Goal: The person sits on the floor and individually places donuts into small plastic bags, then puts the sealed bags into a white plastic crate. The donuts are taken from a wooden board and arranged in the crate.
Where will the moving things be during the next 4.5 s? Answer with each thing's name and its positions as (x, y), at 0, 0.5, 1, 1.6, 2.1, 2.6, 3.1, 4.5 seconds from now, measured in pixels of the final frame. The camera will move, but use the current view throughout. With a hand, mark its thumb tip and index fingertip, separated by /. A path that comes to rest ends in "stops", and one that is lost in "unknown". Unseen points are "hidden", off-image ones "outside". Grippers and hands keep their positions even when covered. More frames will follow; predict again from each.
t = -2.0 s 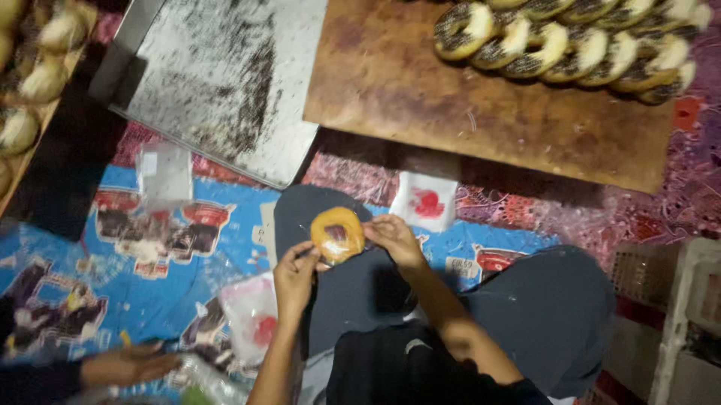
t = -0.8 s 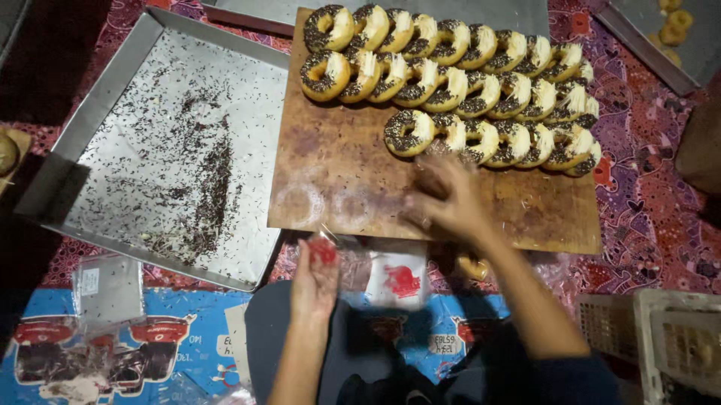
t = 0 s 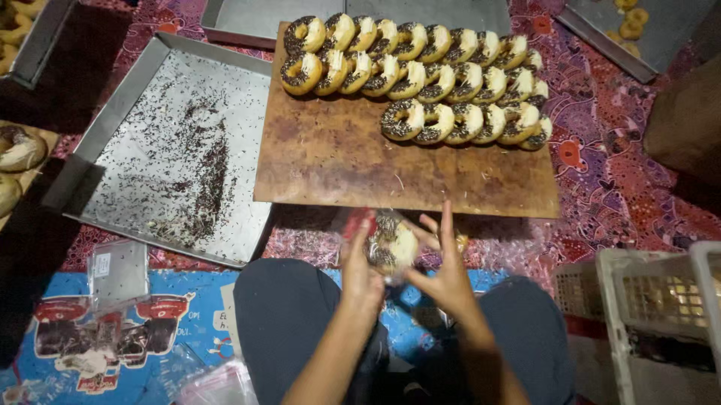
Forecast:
sprinkle and cream donut: (391, 244) (432, 294) outside (318, 280) (423, 236) (456, 227) stops
sprinkle and cream donut: (402, 119) (402, 119) (402, 119) (402, 119) (402, 119) (402, 119) (402, 119) (454, 325)
clear plastic bag with red logo: (372, 236) (437, 291) outside (319, 285) (423, 235) (459, 227) stops
clear plastic bag with red logo: (376, 252) (376, 252) (376, 252) (376, 252) (376, 252) (381, 248) (309, 220) (464, 320)
left hand: (366, 225)/(366, 216) (406, 275)/(414, 264) (443, 382)/(458, 374) (296, 316)/(294, 314) (350, 298)/(335, 271) (375, 266)/(361, 229) (294, 216)/(312, 219) (434, 287)/(445, 281)
right hand: (390, 266)/(446, 195) (446, 270)/(439, 258) (472, 341)/(462, 297) (356, 290)/(353, 289) (425, 244)/(435, 236) (366, 243)/(362, 228) (391, 165)/(415, 117) (479, 296)/(474, 279)

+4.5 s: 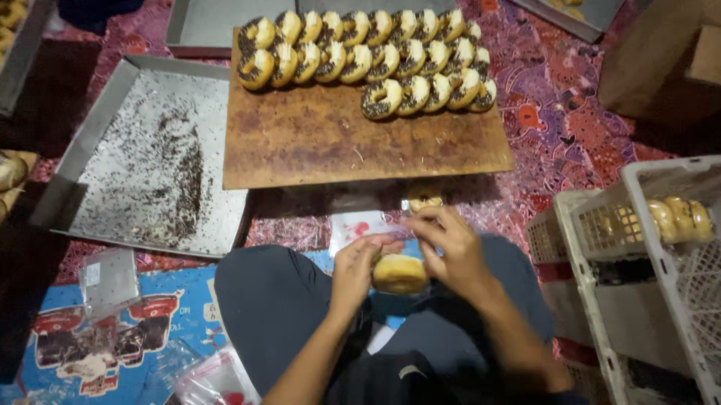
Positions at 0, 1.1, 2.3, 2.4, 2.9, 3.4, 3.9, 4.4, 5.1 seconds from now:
bagged donut: hidden hidden (425, 222) (452, 235) (649, 271) hidden hidden hidden hidden
sprinkle and cream donut: (425, 201) (425, 201) (422, 222) (448, 235) (666, 270) hidden hidden hidden hidden
sprinkle and cream donut: (399, 273) (359, 308) (425, 219) (452, 232) (682, 268) hidden hidden hidden hidden
sprinkle and cream donut: (382, 99) (382, 99) (382, 99) (382, 99) (382, 99) (382, 99) (382, 99) (382, 99) (367, 221)
clear plastic bag with red logo: (394, 259) (355, 306) (431, 215) (460, 227) (697, 258) hidden hidden hidden hidden
clear plastic bag with red logo: (358, 230) (358, 230) (358, 230) (358, 230) (358, 230) (358, 230) (347, 251) (277, 234) (349, 216)
left hand: (383, 244)/(395, 239) (350, 288)/(360, 270) (396, 240)/(397, 234) (404, 262)/(406, 249) (382, 288)/(390, 273) (327, 260)/(312, 238) (339, 259)/(324, 228) (263, 218)/(279, 211) (341, 210)/(336, 202)
right hand: (415, 242)/(409, 227) (368, 314)/(364, 305) (428, 231)/(427, 226) (448, 251)/(451, 227) (640, 299)/(701, 270) (515, 246)/(524, 241) (343, 246)/(342, 236) (353, 169)/(364, 124) (369, 245)/(411, 173)

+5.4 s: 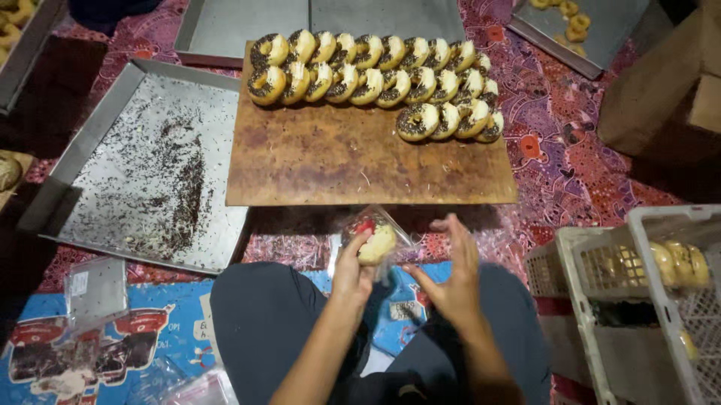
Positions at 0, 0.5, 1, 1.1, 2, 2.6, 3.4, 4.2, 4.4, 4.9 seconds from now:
sprinkle and cream donut: (375, 243) (413, 316) (382, 340) (367, 343) (416, 237) (425, 229) stops
sprinkle and cream donut: (418, 121) (418, 121) (418, 121) (418, 121) (418, 121) (418, 121) (403, 233) (417, 313) (424, 359) (376, 351)
clear plastic bag with red logo: (373, 235) (412, 314) (382, 346) (369, 349) (415, 236) (424, 230) stops
clear plastic bag with red logo: (359, 252) (359, 252) (359, 252) (359, 252) (359, 252) (355, 235) (375, 214) (416, 307) (426, 358) (377, 357)
left hand: (370, 229)/(370, 222) (393, 295)/(397, 297) (344, 320)/(382, 304) (336, 301)/(355, 299) (351, 263)/(330, 238) (343, 237)/(334, 228) (349, 211)/(365, 209) (397, 287)/(408, 283) (397, 327)/(403, 323) (349, 306)/(366, 299)
right hand: (399, 257)/(426, 217) (420, 291)/(415, 278) (388, 350)/(379, 329) (374, 319)/(364, 314) (408, 229)/(416, 227) (361, 250)/(356, 249) (402, 257)/(470, 197) (432, 293)/(423, 274) (450, 301)/(443, 279) (384, 323)/(374, 314)

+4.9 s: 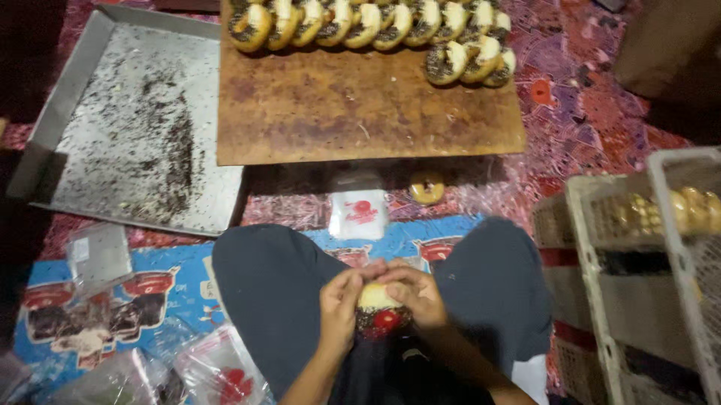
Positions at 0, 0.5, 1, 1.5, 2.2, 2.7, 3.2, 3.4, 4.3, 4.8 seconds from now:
sprinkle and cream donut: (380, 307) (272, 278) (449, 189) (440, 178) (440, 178) (440, 178) (440, 178) (440, 178) (440, 178) (528, 214)
sprinkle and cream donut: (446, 63) (446, 63) (446, 63) (446, 63) (438, 119) (385, 188) (409, 253) (420, 292) (284, 268) (428, 191)
clear plastic bag with red logo: (381, 313) (273, 281) (449, 189) (439, 176) (439, 176) (439, 176) (439, 176) (439, 176) (439, 176) hidden
clear plastic bag with red logo: (359, 214) (359, 214) (359, 214) (360, 202) (352, 149) (380, 179) (410, 244) (423, 295) (287, 266) (438, 184)
left hand: (352, 264)/(369, 257) (262, 305)/(266, 304) (359, 229)/(342, 201) (353, 215)/(326, 192) (332, 160)/(356, 151) (378, 184)/(379, 176) (390, 230)/(398, 224) (398, 273)/(404, 276) (271, 291)/(262, 284) (416, 186)/(410, 183)
right hand: (387, 280)/(377, 272) (309, 274)/(309, 271) (418, 190)/(420, 177) (364, 215)/(365, 218) (429, 149)/(471, 69) (394, 221)/(453, 156) (436, 226)/(424, 208) (436, 257)/(435, 245) (312, 259)/(316, 255) (436, 182)/(431, 184)

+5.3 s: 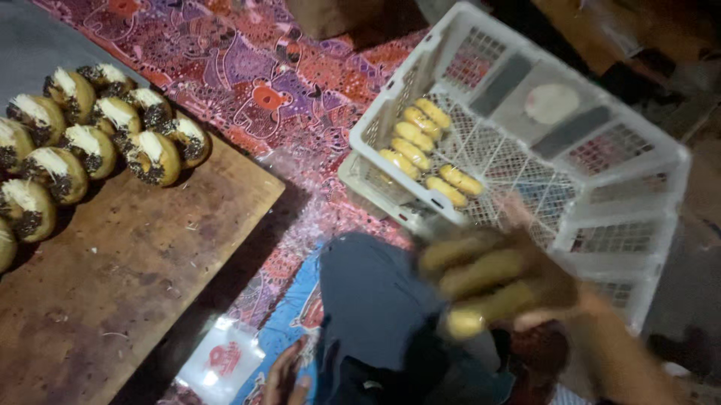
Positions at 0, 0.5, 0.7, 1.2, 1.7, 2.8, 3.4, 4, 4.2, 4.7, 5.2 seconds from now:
sprinkle and cream donut: outside outside outside outside outside outside outside outside outside (255, 284) (255, 284)
clear plastic bag with red logo: (222, 359) (222, 359) (222, 359) (244, 362) outside outside outside outside outside (256, 281) (256, 281)
clear plastic bag with red logo: hidden hidden hidden hidden (252, 344) (252, 344) (252, 344) (252, 344) (252, 344) (248, 348) (209, 374)
left hand: (307, 373)/(294, 345) (263, 393)/(255, 380) (228, 356)/(201, 354) (243, 359)/(205, 358) outside outside outside outside outside (251, 363)/(198, 349) (186, 395)/(195, 371)
right hand: (487, 303)/(483, 204) (455, 165)/(453, 122) (337, 296)/(315, 289) (243, 348)/(244, 338) outside outside (309, 358)/(227, 357) outside outside (242, 342)/(217, 329) (239, 399)/(205, 371)

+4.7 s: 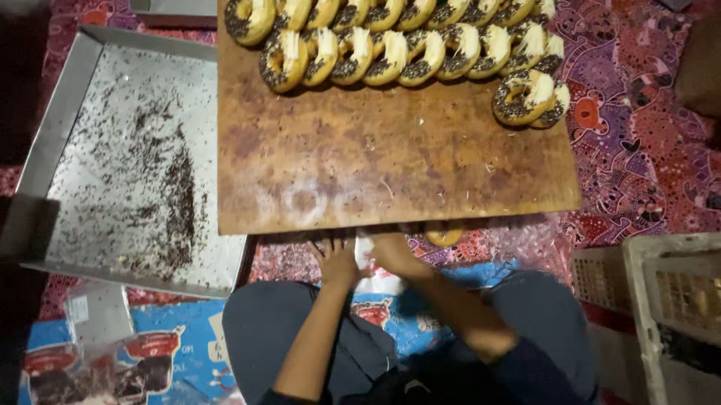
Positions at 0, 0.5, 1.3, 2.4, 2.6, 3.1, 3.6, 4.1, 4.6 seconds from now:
sprinkle and cream donut: (523, 97) (523, 97) (460, 243) outside outside (300, 355) (452, 225) (464, 224) (464, 224)
clear plastic bag with red logo: (376, 261) (380, 256) (438, 235) outside outside (300, 359) (453, 227) (464, 224) (464, 224)
clear plastic bag with red logo: hidden hidden (382, 263) (382, 263) (382, 263) (382, 263) (382, 263) (382, 260) (361, 241)
left hand: (374, 273)/(352, 228) (350, 253)/(356, 243) (412, 235)/(417, 218) outside outside (275, 364)/(270, 356) (375, 274)/(361, 244) (375, 275)/(355, 234) (335, 227)/(357, 220)
right hand: (376, 253)/(370, 227) (411, 301)/(397, 257) (458, 279)/(543, 213) (529, 334)/(516, 294) outside/(425, 374) (323, 344)/(332, 335) (452, 222)/(469, 217) (377, 262)/(382, 259) (512, 143)/(593, 65)

